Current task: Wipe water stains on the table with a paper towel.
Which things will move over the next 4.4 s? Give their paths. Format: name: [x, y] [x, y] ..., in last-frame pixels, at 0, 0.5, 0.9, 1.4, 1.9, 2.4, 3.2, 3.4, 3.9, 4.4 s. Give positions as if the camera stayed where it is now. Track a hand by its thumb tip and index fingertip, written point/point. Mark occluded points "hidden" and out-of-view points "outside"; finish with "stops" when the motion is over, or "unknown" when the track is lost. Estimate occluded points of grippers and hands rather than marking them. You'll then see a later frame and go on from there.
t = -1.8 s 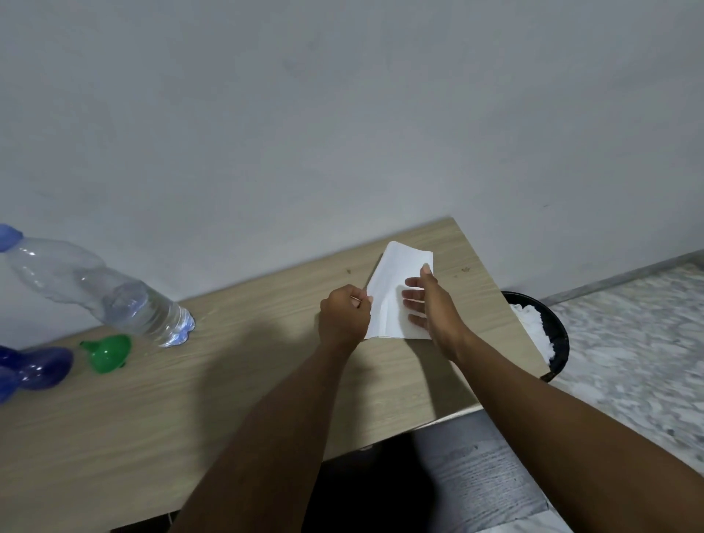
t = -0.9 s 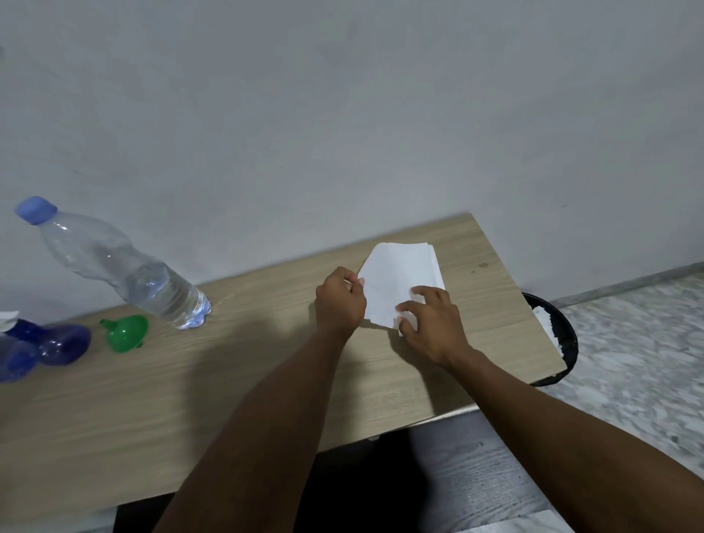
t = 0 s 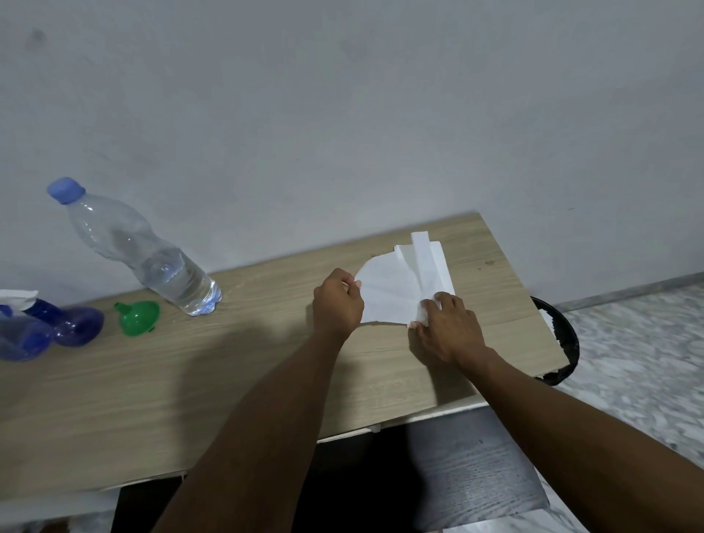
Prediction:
white paper towel sheet: [387, 289] [376, 290] [364, 306] [279, 366] [163, 398] [98, 414] [60, 428] [33, 451] outside [11, 379]
left hand: [353, 282]/[352, 285] [334, 278]/[334, 282] [323, 293]/[328, 287] [255, 310]/[258, 307] [114, 398]/[141, 384] [44, 417]/[46, 397] [9, 440]/[0, 437] outside outside outside
right hand: [416, 322]/[426, 311] [423, 321]/[434, 306] [407, 305]/[410, 282] [305, 334]/[312, 332] [189, 351]/[193, 339] [132, 371]/[140, 357] [105, 393]/[101, 396] [76, 412]/[82, 413] outside [42, 398]/[52, 387]

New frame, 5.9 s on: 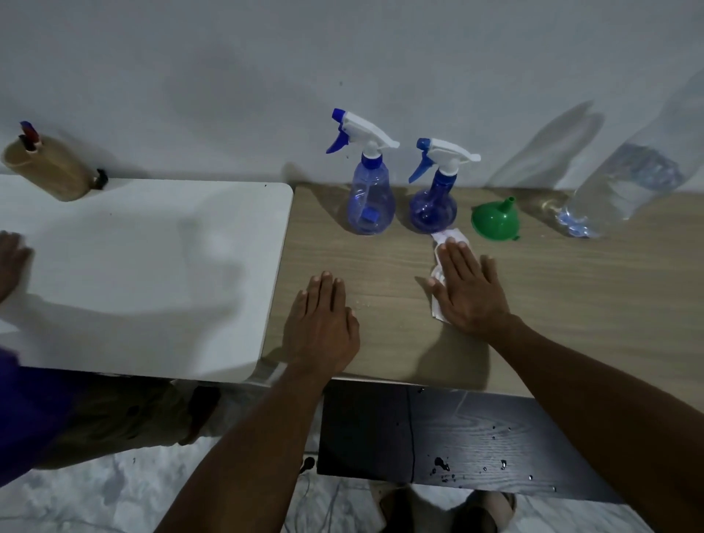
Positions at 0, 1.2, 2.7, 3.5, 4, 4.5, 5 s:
white paper towel sheet: [445, 264] [392, 263] [495, 340] [630, 340] [618, 369] [490, 346] [373, 325]
left hand: [349, 310]/[335, 282] [299, 368]/[290, 336] [471, 398]/[434, 364] [547, 398]/[513, 353] [389, 394]/[380, 358] [323, 398]/[316, 364] [277, 413]/[270, 375]
right hand: [433, 278]/[445, 246] [349, 283]/[376, 255] [494, 398]/[489, 342] [589, 387]/[588, 334] [529, 343]/[588, 356] [442, 337]/[486, 325] [309, 351]/[348, 313]

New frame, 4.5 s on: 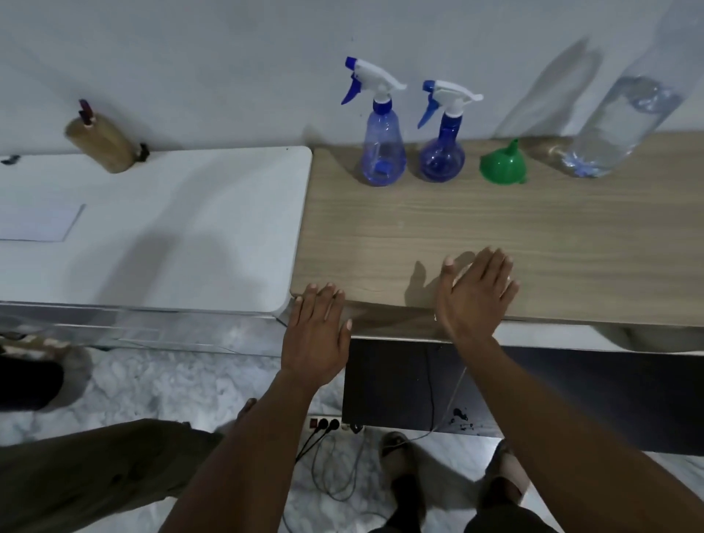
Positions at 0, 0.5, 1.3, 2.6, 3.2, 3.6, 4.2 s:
white paper towel sheet: [496, 272] [388, 259] [399, 279] outside outside outside outside
left hand: [345, 321]/[337, 297] [305, 333]/[298, 306] [385, 355]/[374, 326] outside outside outside outside
right hand: [451, 264]/[493, 256] [331, 281]/[365, 252] [419, 312]/[392, 288] outside outside outside outside

